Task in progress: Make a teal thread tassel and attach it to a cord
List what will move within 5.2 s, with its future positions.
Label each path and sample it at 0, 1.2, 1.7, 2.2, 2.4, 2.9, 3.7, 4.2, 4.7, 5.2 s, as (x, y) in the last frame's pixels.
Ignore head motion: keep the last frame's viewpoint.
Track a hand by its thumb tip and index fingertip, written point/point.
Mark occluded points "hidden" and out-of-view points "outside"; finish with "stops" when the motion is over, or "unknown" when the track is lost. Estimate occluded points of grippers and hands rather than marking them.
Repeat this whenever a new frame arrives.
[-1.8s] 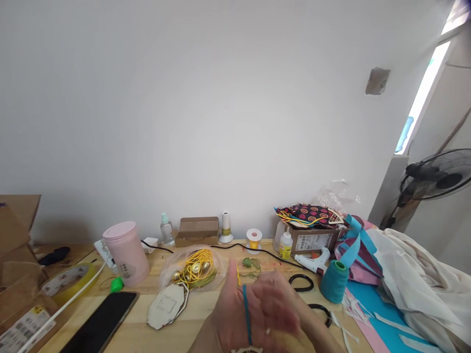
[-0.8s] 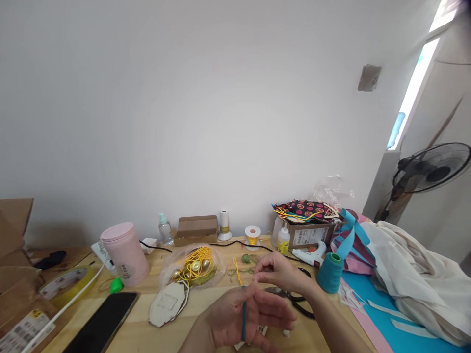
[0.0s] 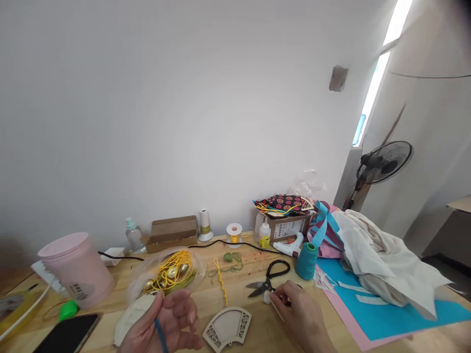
loop of wound teal thread: (161, 335) (184, 338) (188, 291) (211, 285) (223, 310) (212, 340) outside (179, 327) (186, 304) (183, 305)
left hand: (175, 292)/(189, 292) (190, 282)/(214, 272) (157, 259)/(195, 236) (199, 253)/(220, 241) (215, 263)/(247, 276) (231, 290)/(257, 343) (191, 315)/outside unknown
right hand: (276, 295)/(276, 301) (239, 287)/(229, 270) (206, 309)/(199, 320) (221, 291)/(220, 298) (222, 285)/(223, 286) (242, 265)/(245, 268) (258, 186)/(262, 190) (231, 240)/(228, 242) unknown

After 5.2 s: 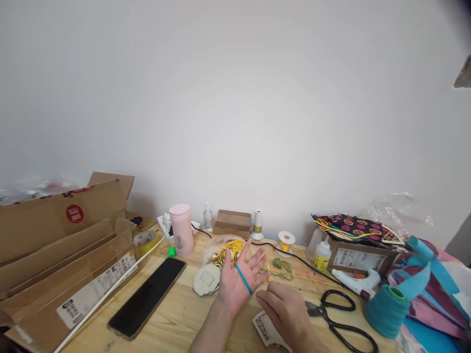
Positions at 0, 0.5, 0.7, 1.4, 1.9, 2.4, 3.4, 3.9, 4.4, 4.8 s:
loop of wound teal thread: (244, 279) (248, 290) (247, 289) (262, 315) (264, 307) (257, 286) (247, 287) (264, 319) (259, 300) (255, 273)
left hand: (231, 247)/(250, 238) (236, 258)/(261, 252) (232, 256)/(257, 250) (252, 267)/(284, 290) (273, 283)/(283, 306) (269, 280)/(267, 295) (260, 276)/(259, 290) (258, 270)/(289, 307) (244, 255)/(276, 269) (240, 242)/(262, 238)
right hand: (261, 295)/(257, 300) (258, 301)/(256, 305) (259, 304)/(254, 307) (259, 290)/(261, 291) (269, 276)/(271, 278) (367, 197)/(367, 209) (269, 274)/(256, 282) (275, 286)/(272, 293) unknown

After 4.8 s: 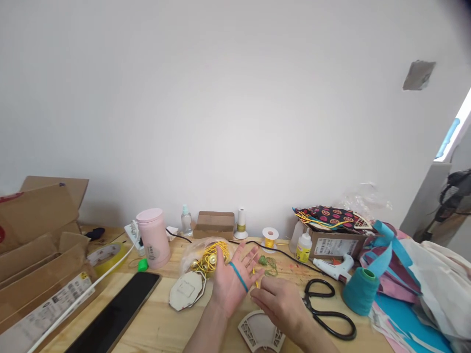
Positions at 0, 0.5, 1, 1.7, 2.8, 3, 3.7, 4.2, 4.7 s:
loop of wound teal thread: (238, 277) (261, 313) (255, 321) (238, 281) (265, 335) (253, 299) (258, 299) (262, 301) (257, 267)
left hand: (222, 245)/(245, 238) (256, 267)/(287, 297) (274, 311)/(289, 309) (228, 252)/(243, 243) (277, 295)/(284, 341) (251, 264)/(260, 264) (253, 260)/(273, 277) (282, 289)/(286, 307) (273, 258)/(272, 267)
right hand: (255, 293)/(255, 296) (265, 286)/(262, 289) (270, 281)/(267, 283) (255, 304)/(255, 310) (262, 290)/(265, 299) (261, 290)/(261, 300) (260, 296)/(262, 298) (296, 277)/(297, 274) (353, 290)/(352, 269)

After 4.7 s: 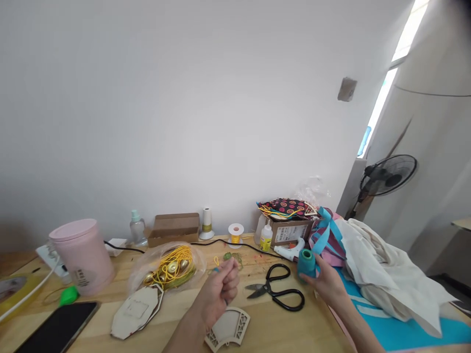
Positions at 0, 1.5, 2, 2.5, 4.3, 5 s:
teal thread cone: (307, 265) (392, 246) (358, 230) (305, 269) stops
loop of wound teal thread: (218, 271) hidden hidden outside (209, 284) (223, 294)
right hand: (303, 271)/(303, 253) (407, 242)/(378, 234) (354, 231)/(352, 225) (315, 268)/(321, 256) (222, 283)/(224, 296) (227, 278)/(225, 279)

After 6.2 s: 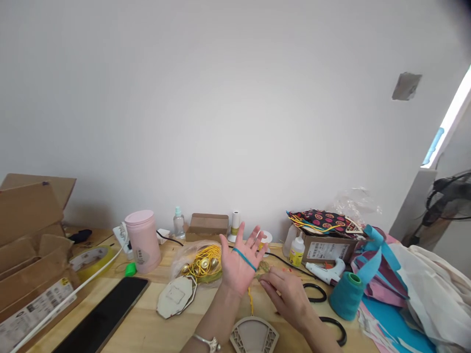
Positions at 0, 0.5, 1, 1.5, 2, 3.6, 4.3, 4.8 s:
loop of wound teal thread: (245, 259) (260, 306) (260, 272) (254, 276) (256, 249) (234, 302) (264, 327) (254, 323)
left hand: (226, 231)/(246, 219) (256, 262)/(283, 299) (240, 237)/(270, 237) (247, 242)/(266, 248) (243, 221)/(265, 223) (218, 251)/(257, 255) (255, 272)/(296, 304) (262, 282)/(258, 326)
right hand: (264, 280)/(261, 284) (268, 277)/(266, 279) (267, 275)/(264, 282) (263, 283)/(262, 285) (286, 257)/(285, 258) (249, 302)/(245, 313) (260, 284)/(261, 288) (310, 244)/(311, 251)

